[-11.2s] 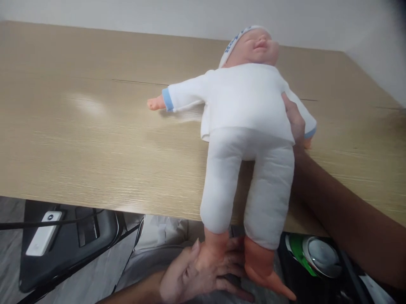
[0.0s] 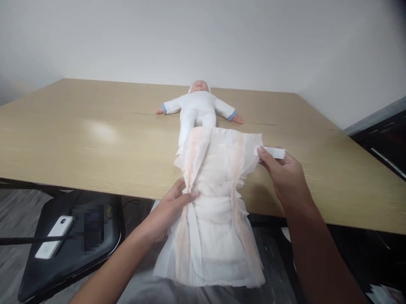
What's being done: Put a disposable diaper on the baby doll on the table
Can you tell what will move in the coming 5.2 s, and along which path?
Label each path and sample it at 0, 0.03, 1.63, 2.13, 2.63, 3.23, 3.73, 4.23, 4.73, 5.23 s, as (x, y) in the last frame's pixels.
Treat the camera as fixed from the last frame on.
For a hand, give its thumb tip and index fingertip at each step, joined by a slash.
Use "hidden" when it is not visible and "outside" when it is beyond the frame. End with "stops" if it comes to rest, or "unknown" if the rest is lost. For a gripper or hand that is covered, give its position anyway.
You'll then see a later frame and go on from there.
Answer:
white disposable diaper: (213, 203) (212, 201) (201, 209) (203, 201) (201, 201) (202, 206) (198, 204) (199, 204) (201, 204) (203, 215)
left hand: (200, 191)/(199, 177) (200, 190)/(199, 177) (198, 195)/(192, 175) (190, 196)/(187, 175) (184, 150)/(175, 141) (171, 152)/(168, 158) (167, 151)/(161, 155) (165, 157)/(157, 152) (161, 159)/(158, 152) (150, 165)/(147, 154)
right hand: (257, 148)/(258, 150) (257, 147)/(257, 150) (201, 181)/(194, 161) (200, 173)/(193, 154) (199, 178)/(190, 162) (193, 176)/(190, 159) stops

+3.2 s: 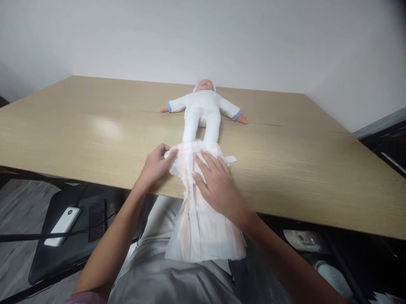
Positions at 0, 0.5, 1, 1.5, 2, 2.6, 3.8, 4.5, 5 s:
baby doll in white outfit: (203, 108) (203, 108) (203, 108) (203, 108) (203, 108) (203, 108) (209, 95) (208, 74) (209, 76)
white disposable diaper: (204, 201) (202, 200) (203, 199) (203, 200) (202, 209) (201, 206) (197, 167) (197, 132) (200, 127)
left hand: (176, 150)/(172, 155) (172, 148)/(165, 152) (169, 154)/(162, 149) (166, 155)/(163, 149) (155, 161)/(152, 151) (185, 148)/(217, 152) (225, 88)/(232, 70) (227, 66)/(233, 52) (225, 70)/(232, 50)

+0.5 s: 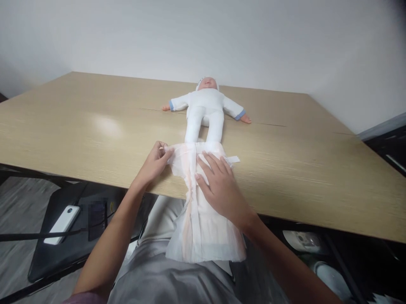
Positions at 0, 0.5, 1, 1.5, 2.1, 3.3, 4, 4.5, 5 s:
baby doll in white outfit: (206, 107) (206, 107) (206, 107) (206, 107) (206, 107) (213, 93) (213, 71) (215, 73) (218, 78)
white disposable diaper: (206, 201) (206, 201) (206, 201) (205, 211) (204, 208) (200, 167) (200, 131) (203, 126) (205, 131)
left hand: (174, 148)/(167, 151) (171, 153)/(164, 149) (168, 155)/(165, 149) (157, 161)/(153, 150) (188, 148)/(220, 152) (231, 87)/(239, 67) (236, 63)/(241, 49) (233, 67)/(241, 46) (225, 116)/(237, 103)

